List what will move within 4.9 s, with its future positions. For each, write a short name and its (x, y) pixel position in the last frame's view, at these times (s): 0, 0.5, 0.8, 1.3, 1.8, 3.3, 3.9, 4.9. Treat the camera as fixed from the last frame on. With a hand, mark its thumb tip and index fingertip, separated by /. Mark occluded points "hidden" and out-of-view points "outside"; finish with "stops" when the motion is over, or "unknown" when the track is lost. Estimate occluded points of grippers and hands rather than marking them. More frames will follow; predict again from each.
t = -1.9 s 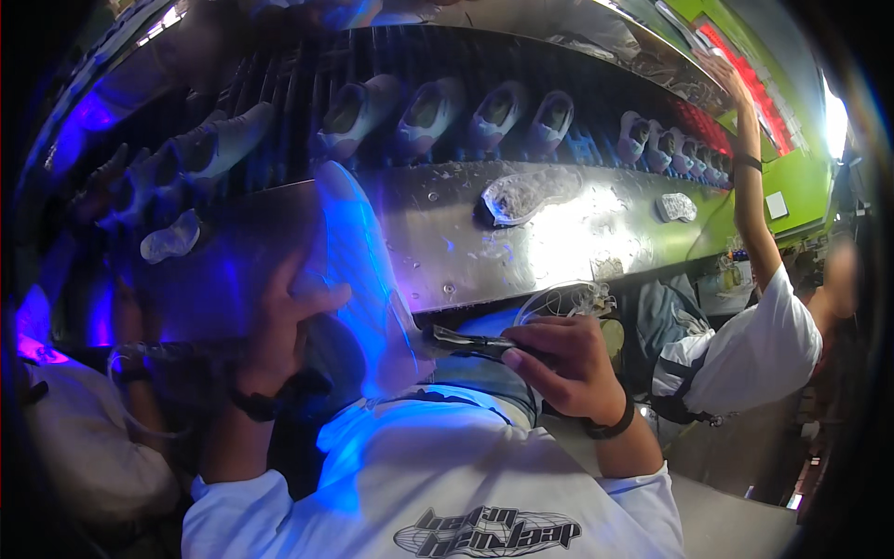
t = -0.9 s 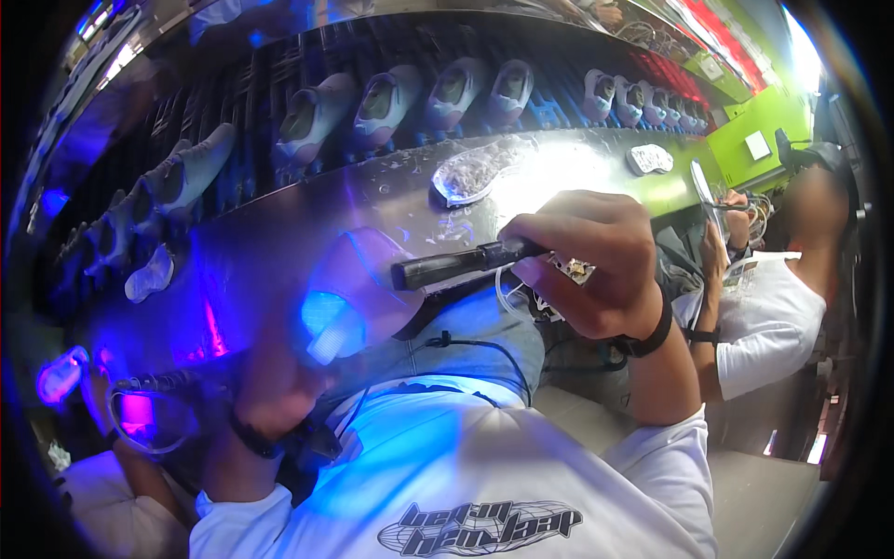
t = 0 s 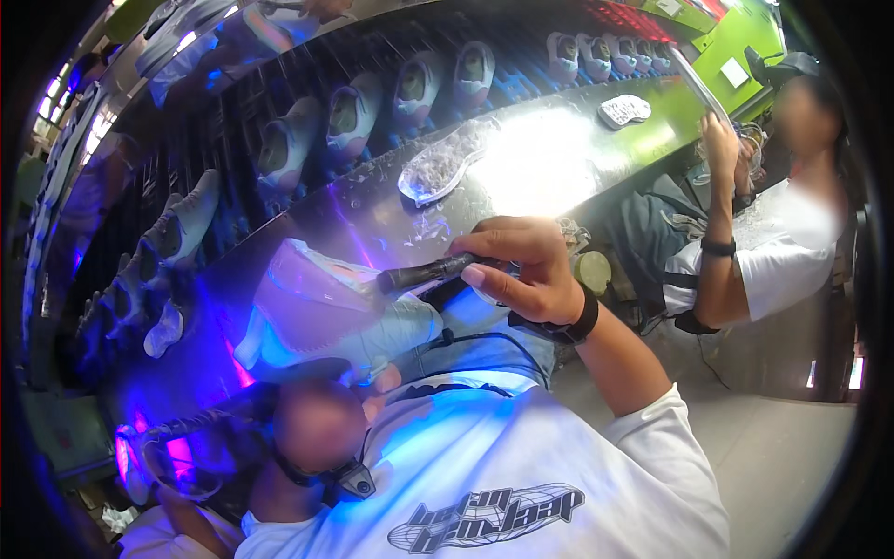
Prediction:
black-handled brush: (433, 271) (495, 223) (590, 188) (598, 215) (584, 219) (350, 289) (351, 321) (407, 318)
light sneaker upper: (332, 310) (411, 284) (535, 112) (541, 59) stops
light sneaker upper: (416, 91) (416, 91) (416, 91) (414, 94) (413, 97) (330, 362) (329, 365) (356, 314)
left hand: (316, 344)/(348, 361) (375, 273)/(408, 265) (497, 110)/(495, 103) (539, 55)/(524, 49) (433, 79)/(425, 73) (338, 377)/(295, 356) (337, 376)/(300, 359) (345, 329)/(298, 278)
right hand: (469, 277)/(456, 252) (516, 239)/(513, 236) (605, 217)/(599, 212) (607, 232)/(602, 231) (599, 240)/(597, 238) (365, 297)/(375, 302) (370, 324)/(378, 324) (438, 338)/(433, 317)

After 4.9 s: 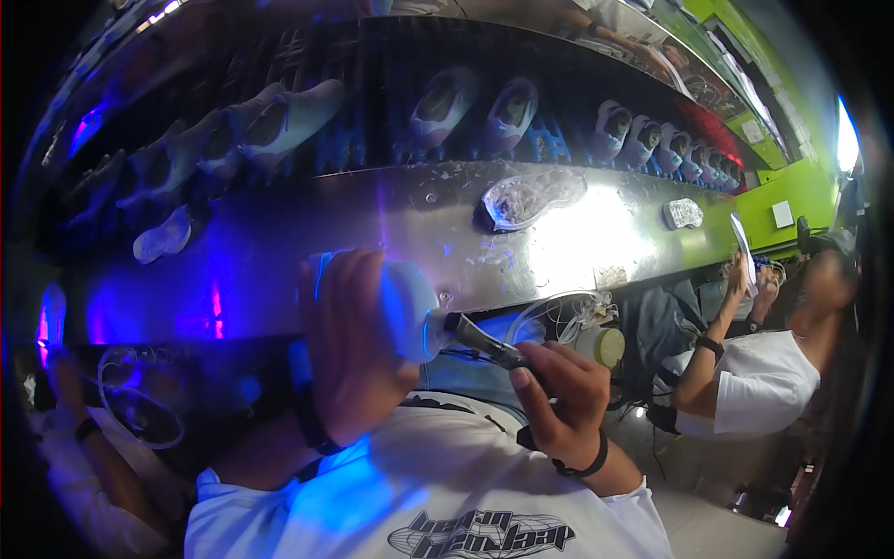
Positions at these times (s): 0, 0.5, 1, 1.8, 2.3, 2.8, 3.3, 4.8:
black-handled brush: (486, 342) (462, 270) (411, 261) (419, 260) (461, 296) (461, 326) (484, 364) (567, 292)
light sneaker upper: (391, 310) (377, 255) (343, 214) (350, 287) (381, 322) (377, 317) (364, 300) (414, 306)
left hand: (399, 328)/(385, 257) (381, 290)/(382, 219) (361, 271)/(353, 209) (340, 302)/(330, 231) (374, 361)/(359, 252) (356, 338)/(336, 257) (330, 289)/(318, 220) (371, 339)/(435, 350)
right hand: (512, 373)/(513, 351) (498, 292)/(490, 264) (430, 281)/(423, 262) (440, 287)/(433, 277) (493, 322)/(491, 306) (494, 350)/(490, 326) (521, 384)/(516, 360) (627, 301)/(626, 258)

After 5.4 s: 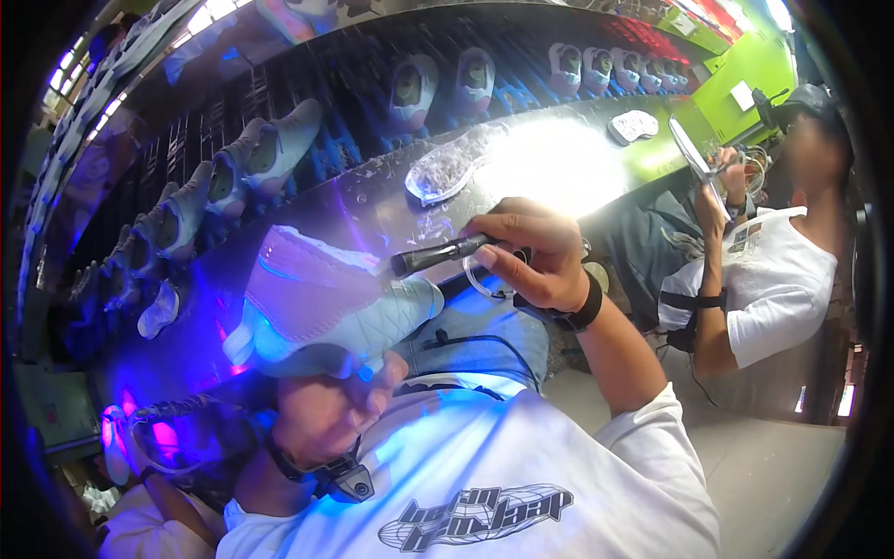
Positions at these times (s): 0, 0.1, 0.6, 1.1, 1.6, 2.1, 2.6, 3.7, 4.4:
black-handled brush: (444, 253) (453, 250) (572, 216) (578, 256) (595, 260) (519, 281) (360, 237) (394, 308) (342, 281)
light sneaker upper: (328, 300) (333, 301) (530, 162) (547, 68) stops
light sneaker upper: (411, 94) (411, 94) (411, 94) (412, 95) (413, 96) (330, 172) (268, 358) (271, 298) (321, 347)
left hand: (315, 332)/(379, 331) (321, 326)/(375, 330) (453, 155)/(472, 150) (551, 65)/(528, 53) (436, 78)/(428, 68) (324, 132)/(323, 106) (203, 362)/(241, 319) (305, 309)/(263, 275) (337, 352)/(296, 331)
right hand: (483, 257)/(474, 231) (491, 252)/(484, 235) (594, 244)/(580, 246) (595, 272)/(580, 270) (605, 279)/(589, 274) (538, 303)/(532, 293) (378, 247)/(385, 241) (412, 312)/(419, 306) (358, 292)/(354, 303)

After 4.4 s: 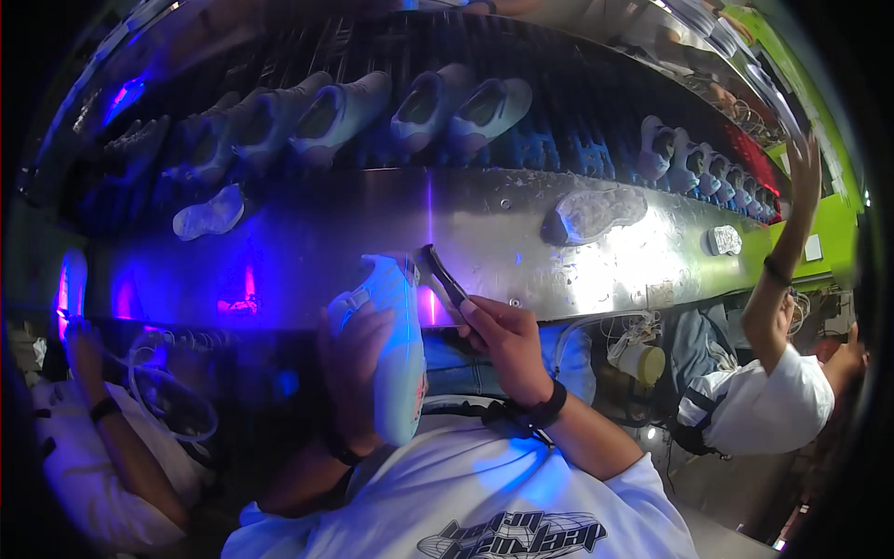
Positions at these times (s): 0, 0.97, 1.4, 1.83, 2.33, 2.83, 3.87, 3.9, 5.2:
black-handled brush: (450, 284) (444, 314) (440, 309) (463, 373) (493, 390) (554, 347) (476, 281) (475, 283) (556, 343)
light sneaker upper: (388, 347) (386, 355) (385, 356) (390, 358) (417, 347) (467, 310) (414, 216) (412, 215) (463, 332)
left hand: (416, 362)/(389, 324) (419, 376)/(385, 347) (413, 377)/(383, 350) (415, 371)/(389, 338) (443, 350)/(413, 297) (462, 319)/(455, 246) (429, 278)/(426, 206) (423, 277)/(421, 203) (438, 358)/(414, 256)
right hand: (467, 304)/(453, 312) (466, 328)/(464, 334) (464, 327)/(463, 323) (490, 383)/(486, 379) (523, 407)/(511, 387) (585, 372)/(585, 350) (492, 299)/(484, 283) (488, 301)/(481, 286) (588, 366)/(586, 342)

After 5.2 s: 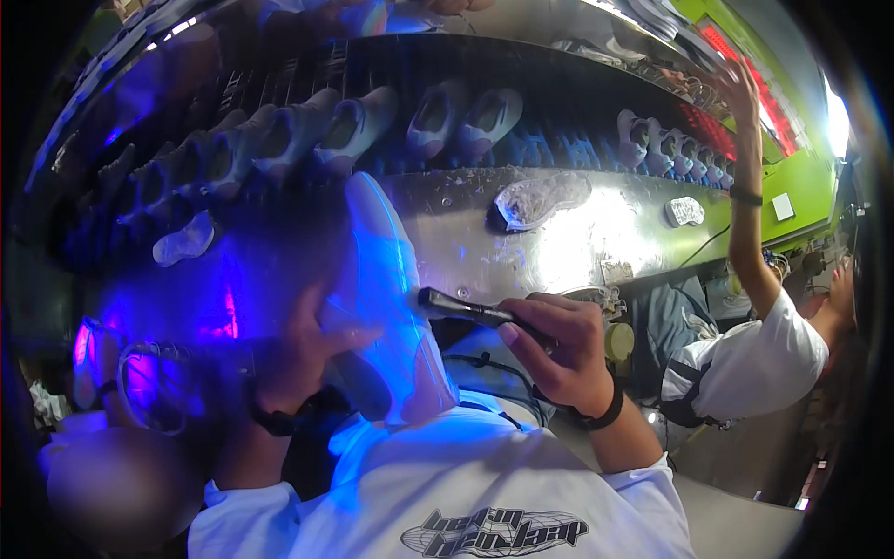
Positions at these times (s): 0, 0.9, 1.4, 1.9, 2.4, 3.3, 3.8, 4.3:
black-handled brush: (472, 312) (526, 296) (526, 258) (556, 267) (560, 274) (602, 275) (622, 287) (626, 285)
light sneaker upper: (388, 305) (403, 307) (402, 292) (431, 292) (434, 293) (594, 228) (589, 127) (593, 133)
left hand: (369, 328)/(355, 249) (352, 308)/(360, 258) (351, 306)/(409, 322) (370, 299)/(436, 333) (377, 309)/(411, 356) (530, 201)/(527, 197) (571, 131)/(570, 110) (474, 112)/(461, 95)
right hand: (505, 332)/(503, 310) (583, 309)/(583, 281) (581, 273)/(578, 241) (590, 285)/(586, 255) (595, 291)/(594, 261) (618, 297)/(611, 292) (628, 308)/(617, 308) (634, 307)/(621, 324)

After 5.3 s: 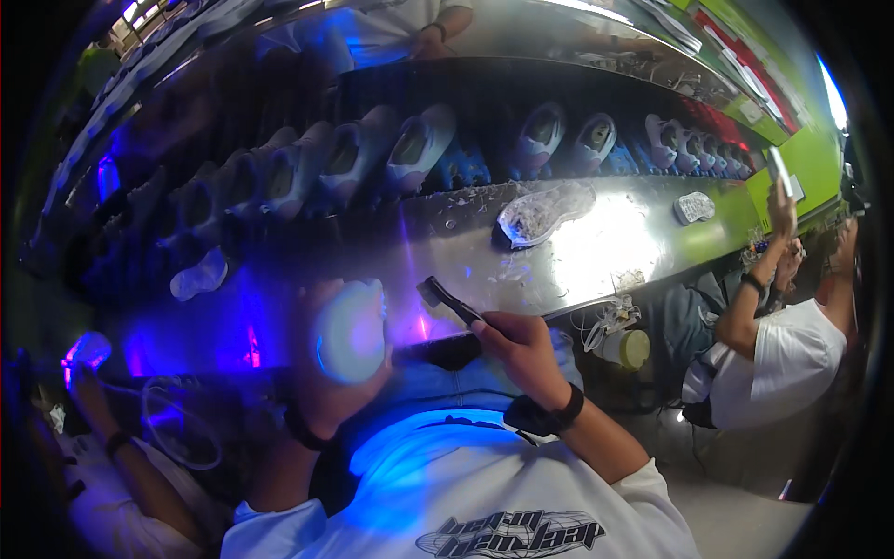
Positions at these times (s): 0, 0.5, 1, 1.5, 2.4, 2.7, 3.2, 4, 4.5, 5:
black-handled brush: (454, 305) (416, 319) (414, 340) (447, 387) (481, 301) (432, 287) (416, 312) (466, 334) (485, 373) (521, 405)
light sneaker upper: (349, 333) (360, 377) (359, 380) (373, 371) (401, 294) (367, 270) (341, 254) (387, 357) (388, 352) (370, 338)
left hand: (383, 351)/(358, 293) (387, 386)/(363, 358) (385, 391)/(356, 361) (401, 380)/(367, 334) (393, 327)/(389, 251) (388, 314)/(374, 244) (358, 322)/(342, 239) (387, 410)/(347, 289) (374, 402)/(347, 304) (341, 352)/(322, 272)
right hand: (476, 325)/(476, 337) (436, 334)/(436, 336) (438, 349)/(441, 353) (472, 402)/(469, 394) (514, 318)/(505, 297) (460, 306)/(451, 288) (440, 328)/(437, 314) (505, 353)/(500, 338) (525, 387)/(520, 367) (567, 414)/(562, 396)

